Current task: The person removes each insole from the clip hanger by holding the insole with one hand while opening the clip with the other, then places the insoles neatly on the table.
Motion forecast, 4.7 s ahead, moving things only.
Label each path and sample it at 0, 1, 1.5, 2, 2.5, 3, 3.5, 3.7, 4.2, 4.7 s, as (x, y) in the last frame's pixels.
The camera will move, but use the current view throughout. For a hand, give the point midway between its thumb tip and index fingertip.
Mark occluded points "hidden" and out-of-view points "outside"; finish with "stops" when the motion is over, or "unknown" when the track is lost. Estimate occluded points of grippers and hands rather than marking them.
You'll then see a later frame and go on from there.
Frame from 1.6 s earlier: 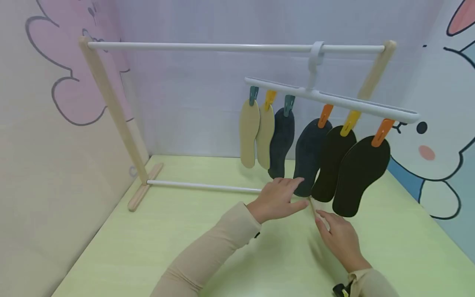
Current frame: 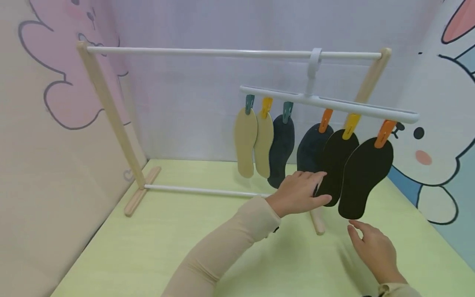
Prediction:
black insole: (364, 177) (364, 177) (345, 182) (333, 193) (328, 196) (333, 190) (326, 185) (320, 184) (304, 182) (287, 182)
white clip hanger: (316, 101) (316, 101) (318, 102) (311, 102) (310, 102) (310, 102) (298, 102) (293, 102) (280, 101) (265, 100)
left hand: (327, 185) (330, 183) (333, 179) (337, 169) (344, 162) (344, 156) (334, 152) (327, 151) (311, 148) (297, 146)
right hand: (350, 225) (342, 212) (328, 220) (316, 231) (312, 233) (322, 216) (317, 205) (311, 206) (299, 203) (294, 187)

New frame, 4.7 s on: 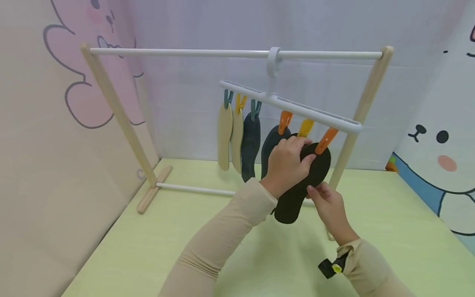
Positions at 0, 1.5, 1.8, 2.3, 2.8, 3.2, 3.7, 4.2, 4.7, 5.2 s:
black insole: (301, 186) (301, 196) (303, 196) (301, 196) (299, 198) (296, 200) (289, 196) (283, 197) stops
white clip hanger: (277, 101) (269, 100) (270, 101) (269, 101) (269, 101) (266, 101) (258, 101) stops
left hand: (312, 149) (320, 143) (317, 148) (317, 139) (321, 144) (322, 140) (314, 141) (311, 141) (309, 144) (310, 146)
right hand: (307, 190) (311, 193) (311, 191) (311, 194) (308, 196) (307, 197) (304, 174) (298, 178) (297, 179) (296, 181)

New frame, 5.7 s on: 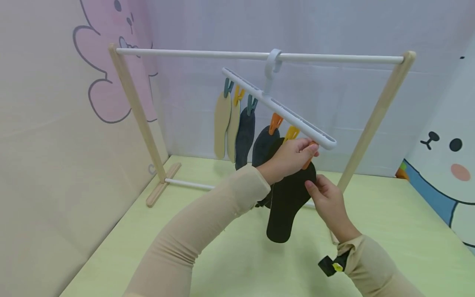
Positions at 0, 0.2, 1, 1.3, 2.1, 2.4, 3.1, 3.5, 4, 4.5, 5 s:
black insole: (288, 200) (287, 199) (289, 200) (290, 201) (292, 202) (291, 201) (294, 203) (295, 204) (295, 205) stops

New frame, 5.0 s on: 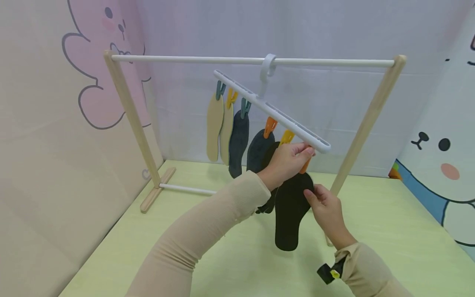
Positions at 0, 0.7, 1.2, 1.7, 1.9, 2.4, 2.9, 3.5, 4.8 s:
black insole: (291, 209) (291, 210) (291, 211) (292, 215) (293, 217) (297, 222) (302, 228) (311, 235) (328, 245)
white clip hanger: (263, 106) (255, 106) (256, 106) (253, 106) stops
right hand: (303, 191) (303, 193) (303, 194) (302, 195) (302, 195) (307, 199) (311, 202) (319, 207) (332, 212)

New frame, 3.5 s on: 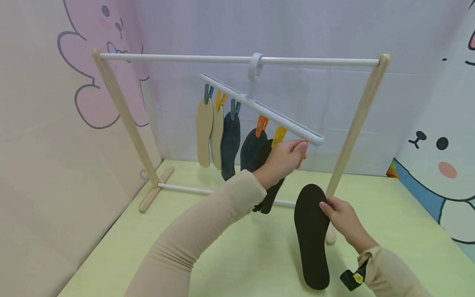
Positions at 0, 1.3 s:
black insole: (312, 235) (329, 244)
right hand: (319, 207) (333, 212)

